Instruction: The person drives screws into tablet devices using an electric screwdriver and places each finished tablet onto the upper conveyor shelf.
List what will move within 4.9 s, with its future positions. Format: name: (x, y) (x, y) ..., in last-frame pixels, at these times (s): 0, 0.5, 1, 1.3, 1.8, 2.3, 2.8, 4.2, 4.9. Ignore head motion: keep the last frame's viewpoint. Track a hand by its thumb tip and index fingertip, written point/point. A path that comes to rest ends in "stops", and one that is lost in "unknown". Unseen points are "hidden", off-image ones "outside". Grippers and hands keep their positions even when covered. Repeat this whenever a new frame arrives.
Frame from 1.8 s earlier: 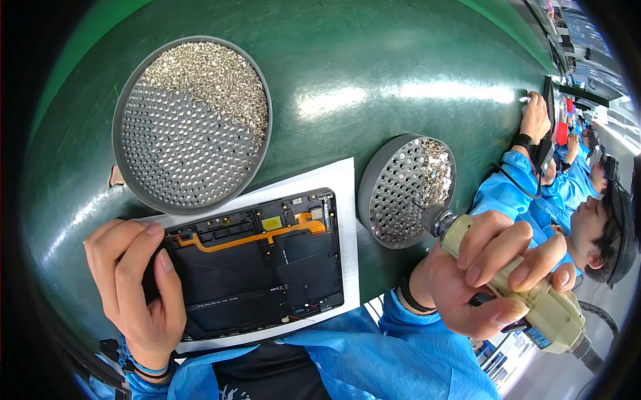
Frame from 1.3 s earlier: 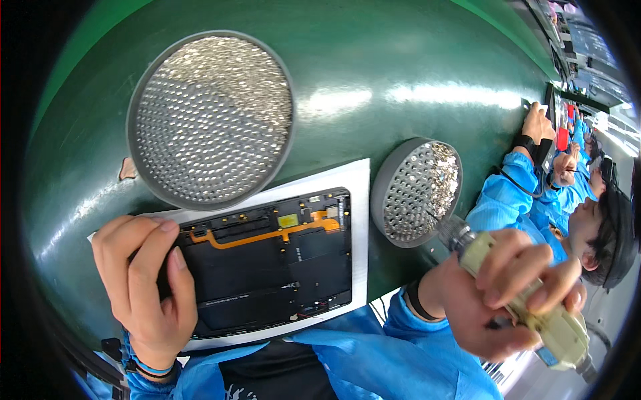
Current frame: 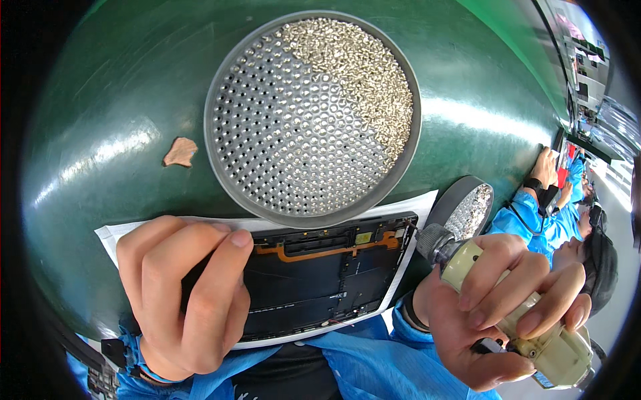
cream electric screwdriver: (511, 312) (523, 331) (525, 398) outside outside (496, 372) (476, 364) outside outside
left hand: (215, 264)/(240, 232) (211, 269)/(229, 233) (232, 267)/(254, 240) (241, 273)/(249, 247) (247, 280)/(247, 243) (238, 299)/(253, 251) (236, 298)/(251, 251) (251, 288)/(256, 250) (241, 291)/(249, 250)

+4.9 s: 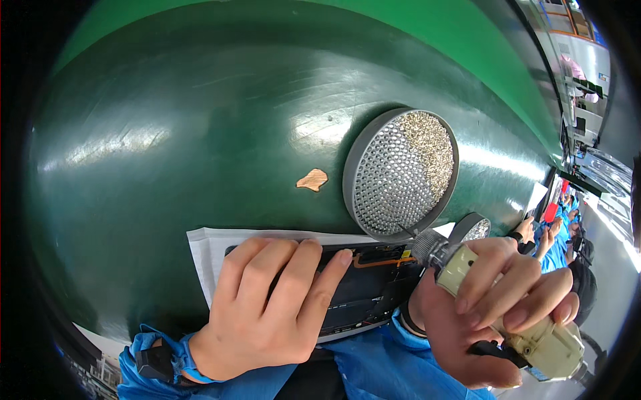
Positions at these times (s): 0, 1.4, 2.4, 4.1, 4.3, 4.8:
cream electric screwdriver: (509, 314) (464, 339) (453, 350) (564, 348) stops
left hand: (314, 290)/(337, 256) (340, 275)/(338, 249) (329, 276)/(330, 260) unknown
right hand: (525, 354)/(572, 310) outside/(545, 357) outside/(510, 391) (500, 264)/(496, 253) unknown

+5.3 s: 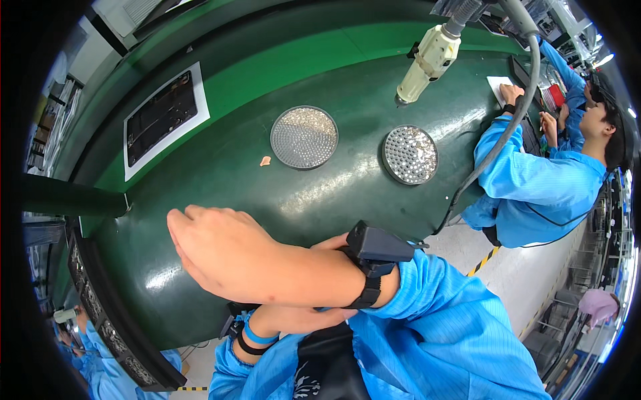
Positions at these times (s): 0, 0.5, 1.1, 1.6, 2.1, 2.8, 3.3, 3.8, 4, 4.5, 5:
left hand: (354, 309)/(352, 246) (382, 288)/(355, 248) (259, 230)/(261, 217) (305, 217)/(297, 203) (293, 213)/(284, 208) (287, 207)/(278, 215) (287, 204)/(279, 210) (291, 208)/(282, 210) (290, 206)/(282, 208) (291, 208)/(283, 209) (294, 213)/(287, 204)
right hand: (197, 253)/(194, 235) (213, 273)/(205, 259) (300, 282)/(294, 275) (271, 235)/(282, 227) (260, 216)/(288, 214) (261, 215)/(286, 211) (261, 211)/(285, 206) (262, 211)/(286, 208) (262, 210)/(287, 208) (264, 212)/(288, 209) (265, 215)/(285, 213)

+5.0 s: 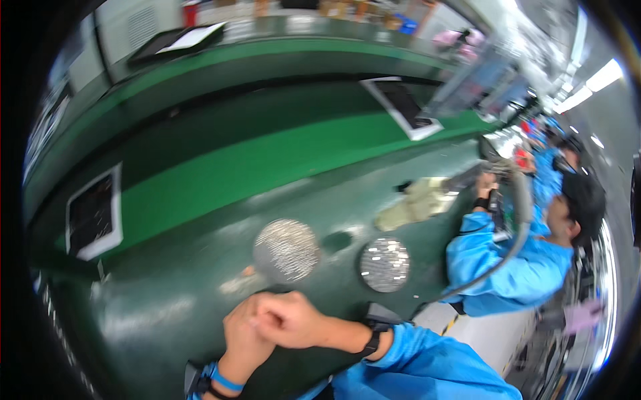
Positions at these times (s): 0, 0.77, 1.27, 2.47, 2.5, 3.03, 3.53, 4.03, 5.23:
black tablet on white foam sheet: (403, 105) (403, 105) (403, 105) (403, 105) (403, 105) (403, 105) (377, 108) (358, 103) (231, 381)
left hand: (278, 315)/(272, 306) (283, 315)/(278, 300) (284, 316)/(277, 302) (281, 308)/(274, 294) (281, 307)/(273, 294) (277, 308)/(273, 301) (279, 311)/(275, 305) (276, 308)/(272, 302) (209, 374)/(213, 355)

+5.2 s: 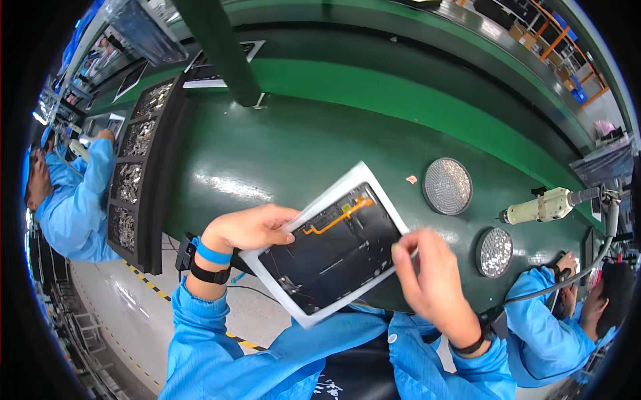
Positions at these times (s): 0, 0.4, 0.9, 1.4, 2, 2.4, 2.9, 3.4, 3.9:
cream electric screwdriver: (539, 207) (539, 207) (539, 207) (539, 207) (539, 207) (539, 207) (544, 265) (531, 285) (528, 285)
black tablet on white foam sheet: (330, 247) (363, 275) (377, 266) (370, 265) (407, 254) (420, 252) (425, 259) (418, 261) (418, 261)
left hand: (293, 238)/(310, 226) (347, 241)/(364, 238) (308, 224)/(315, 197) (308, 248)/(305, 221) (350, 237)/(350, 205) (383, 218)/(392, 191) (402, 224)/(418, 205) (395, 222)/(410, 204) (395, 221)/(408, 202)
right hand: (396, 251)/(407, 248) (425, 266)/(435, 270) (430, 273)/(436, 276) (433, 281)/(444, 278) (466, 266)/(469, 268) (510, 213)/(551, 214) (542, 262)/(569, 272) (526, 285)/(555, 270) (516, 282)/(550, 273)

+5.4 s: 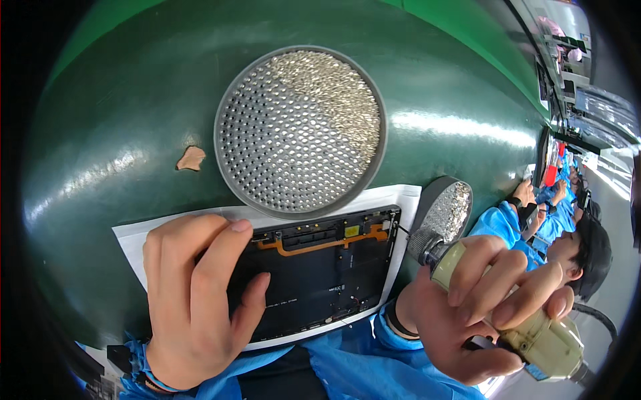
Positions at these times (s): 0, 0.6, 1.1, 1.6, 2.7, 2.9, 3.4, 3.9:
cream electric screwdriver: (506, 307) (507, 278) (511, 275) (516, 339) (493, 345) (467, 339) (443, 320) (451, 372)
left hand: (236, 279)/(242, 222) (243, 277)/(248, 214) (238, 270)/(237, 213) (236, 278)/(245, 250) (240, 287)/(249, 243) (239, 290)/(248, 246) (247, 287)/(253, 248) (250, 283)/(256, 244)
right hand: (491, 398)/(559, 307) (500, 369)/(560, 262) (508, 354)/(565, 253) outside/(587, 333) unknown

